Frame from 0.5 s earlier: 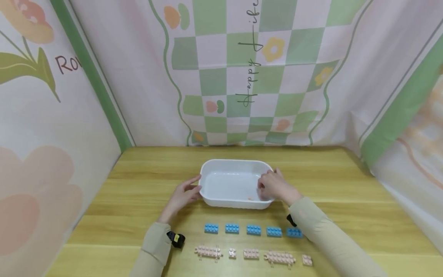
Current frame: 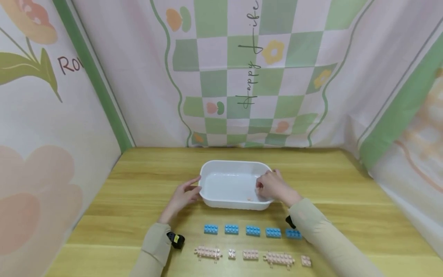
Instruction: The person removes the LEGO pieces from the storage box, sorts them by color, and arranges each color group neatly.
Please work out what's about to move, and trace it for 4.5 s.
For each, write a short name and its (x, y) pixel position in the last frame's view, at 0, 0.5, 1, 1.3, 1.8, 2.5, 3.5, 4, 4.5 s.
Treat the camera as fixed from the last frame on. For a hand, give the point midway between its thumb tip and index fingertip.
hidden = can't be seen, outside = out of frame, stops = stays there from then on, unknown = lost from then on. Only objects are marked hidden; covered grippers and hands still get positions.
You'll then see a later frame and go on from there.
small pink square LEGO brick: hidden (254, 185) (259, 189) (274, 195) (307, 222) (326, 253) (324, 262) stops
right hand: (268, 191) (261, 187) (267, 190) (282, 197) (316, 226) (334, 257) (331, 264) (331, 262) (315, 220)

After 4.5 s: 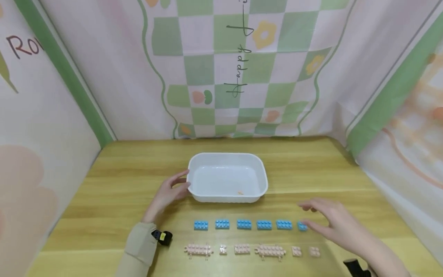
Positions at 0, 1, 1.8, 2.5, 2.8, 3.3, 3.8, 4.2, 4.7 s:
small pink square LEGO brick: (241, 193) (241, 193) (236, 189) (246, 180) (274, 188) (320, 219) (337, 242) (337, 253) (337, 254)
right hand: (309, 215) (248, 190) (242, 189) (253, 181) (280, 190) (329, 220) (348, 247) (349, 258) (346, 260)

